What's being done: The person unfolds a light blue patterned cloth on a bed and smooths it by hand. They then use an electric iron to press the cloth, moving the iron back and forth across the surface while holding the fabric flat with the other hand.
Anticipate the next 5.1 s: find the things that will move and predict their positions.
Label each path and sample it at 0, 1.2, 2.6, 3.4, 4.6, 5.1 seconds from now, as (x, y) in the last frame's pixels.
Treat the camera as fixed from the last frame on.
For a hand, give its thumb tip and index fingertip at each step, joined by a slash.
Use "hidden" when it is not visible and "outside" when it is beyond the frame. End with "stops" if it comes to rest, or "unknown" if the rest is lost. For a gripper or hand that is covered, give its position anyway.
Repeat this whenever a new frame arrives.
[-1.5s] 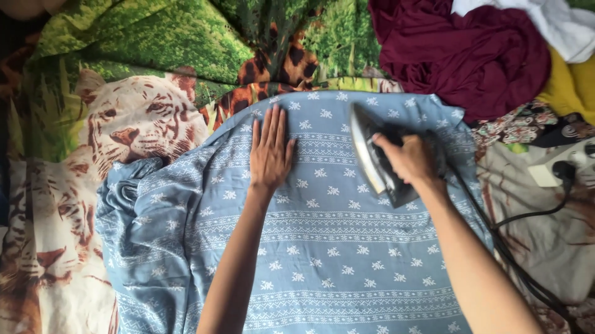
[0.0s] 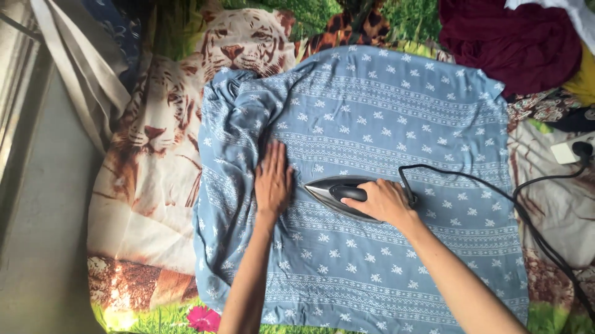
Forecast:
black and silver electric iron: (351, 197) (378, 195) (369, 245) (330, 240) (344, 232) (393, 245)
left hand: (292, 167)/(284, 143) (332, 193)/(326, 167) (289, 218)/(277, 198) (271, 236)/(265, 214) (267, 249)/(256, 231) (332, 259)/(322, 235)
right hand: (344, 202)/(358, 199) (369, 184)/(390, 202) (365, 256)/(376, 247) (316, 242)/(341, 237) (331, 227)/(352, 226) (384, 236)/(407, 250)

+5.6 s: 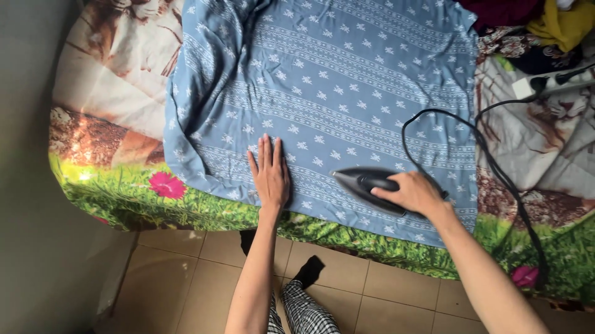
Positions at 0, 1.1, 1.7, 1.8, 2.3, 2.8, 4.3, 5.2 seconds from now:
black and silver electric iron: (376, 188) (348, 199) (328, 198) (327, 198) (325, 198) (320, 200) (272, 171) (258, 181)
light blue patterned cloth: (330, 97) (330, 97) (330, 97) (330, 97) (330, 97) (330, 97) (343, 117) (340, 106)
left hand: (283, 160)/(279, 138) (231, 186)/(205, 183) (217, 184)/(212, 187) (218, 178)/(209, 185) (218, 188)/(211, 192) (220, 188)/(220, 180) (204, 196)/(191, 183) (204, 197)/(188, 183)
right hand: (373, 194)/(387, 196) (343, 207)/(360, 193) (319, 204)/(337, 192) (318, 206)/(337, 193) (318, 205)/(338, 195) (313, 207)/(333, 196) (260, 173)/(285, 166) (247, 192)/(267, 171)

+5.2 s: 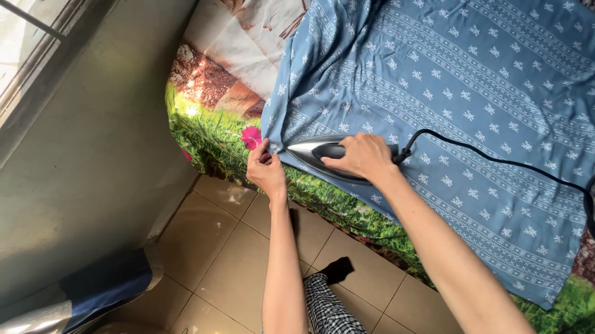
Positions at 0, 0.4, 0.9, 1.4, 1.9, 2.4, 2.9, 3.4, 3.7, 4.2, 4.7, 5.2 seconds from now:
black and silver electric iron: (333, 157) (326, 155) (329, 152) (365, 135) (368, 164) (437, 173) (435, 221) (468, 237) (484, 229) (494, 251) (472, 251) (448, 238)
left hand: (274, 158)/(265, 141) (270, 157)/(265, 140) (272, 152)/(266, 142) (271, 154)/(263, 142) (292, 144)/(302, 128) (375, 152)/(376, 126) (376, 152)/(375, 125) (397, 172)/(397, 143) (396, 171)/(396, 143) (430, 197)/(435, 166) (410, 186)/(404, 155) (398, 184)/(392, 152)
right hand: (321, 163)/(342, 151) (318, 163)/(338, 148) (322, 159)/(342, 143) (351, 132)/(376, 135) (355, 167)/(381, 169) (428, 165)/(451, 185) (430, 229)/(444, 230) (460, 250)/(472, 247) (473, 224)/(486, 233) (489, 261)/(501, 259) (469, 268)/(477, 258) (444, 254)/(454, 245)

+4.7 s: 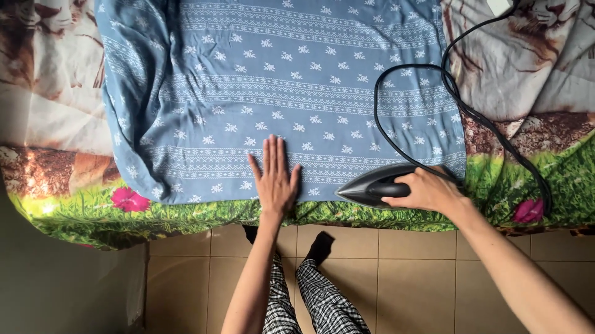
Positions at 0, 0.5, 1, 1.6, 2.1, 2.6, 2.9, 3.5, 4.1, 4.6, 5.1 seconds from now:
black and silver electric iron: (384, 188) (358, 189) (402, 180) (336, 169) (303, 133) (252, 118) (235, 112) (242, 67) (247, 10) outside outside
light blue patterned cloth: (284, 82) (284, 82) (284, 82) (284, 82) (284, 82) (284, 82) (293, 59) (299, 78) stops
left hand: (300, 163)/(281, 138) (288, 167)/(267, 142) (319, 161)/(302, 133) (269, 145)/(247, 118) (221, 133)/(201, 106) (162, 110)/(126, 82) (160, 115)/(116, 92) (219, 93)/(197, 67) (221, 53)/(199, 28) (215, 33)/(202, 8) outside
right hand: (384, 206)/(394, 190) (358, 207)/(369, 191) (399, 195)/(410, 188) (326, 183)/(343, 168) (287, 130)/(312, 127) (239, 120)/(267, 112) (228, 119)/(250, 106) (227, 64)/(263, 71) (232, 10)/(268, 11) outside outside

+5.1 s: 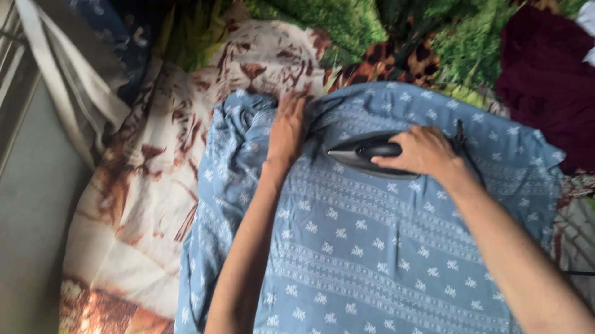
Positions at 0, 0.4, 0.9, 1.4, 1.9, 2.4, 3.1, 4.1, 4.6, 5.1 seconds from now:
black and silver electric iron: (377, 155) (379, 141) (372, 127) (383, 125) (388, 137) (386, 133) (387, 108) (358, 174) (382, 134) (386, 101)
left hand: (300, 112)/(304, 97) (301, 136)/(301, 122) (319, 123)/(317, 111) (323, 109)/(323, 102) (310, 131)/(312, 122) (301, 82)/(299, 79) (323, 62)/(323, 56) (311, 96)/(322, 78) (343, 131)/(335, 101) (344, 133)/(336, 105)
right hand: (373, 163)/(392, 154) (367, 140)/(396, 145) (364, 125)/(384, 131) (373, 124)/(393, 124) (383, 139)/(402, 142) (378, 133)/(399, 140) (385, 105)/(405, 113) (355, 188)/(369, 180) (370, 130)/(391, 131) (376, 86)/(396, 97)

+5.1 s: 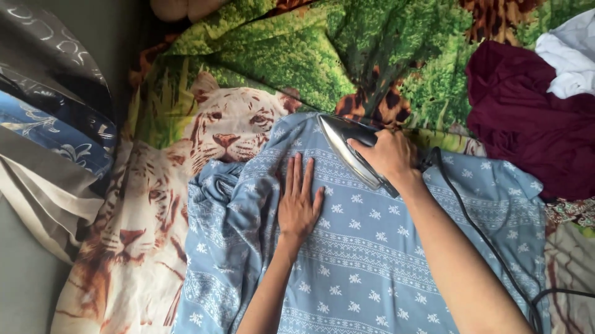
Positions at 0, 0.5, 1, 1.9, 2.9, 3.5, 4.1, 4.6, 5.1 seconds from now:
black and silver electric iron: (361, 151) (352, 167) (353, 150) (335, 267) (326, 297) (320, 272) outside (328, 305) outside
left hand: (323, 188)/(311, 161) (297, 179)/(299, 155) (311, 182)/(301, 155) (284, 222)/(287, 195) (261, 269)/(264, 246) (258, 273)/(261, 251) (241, 306)/(251, 279) outside/(275, 313) outside/(274, 314)
right hand: (349, 139)/(371, 145) (341, 164)/(368, 170) (340, 143)/(365, 149) (329, 283)/(346, 260) (318, 306)/(349, 301) (301, 273)/(334, 257) outside/(330, 330) (310, 308)/(342, 292) outside

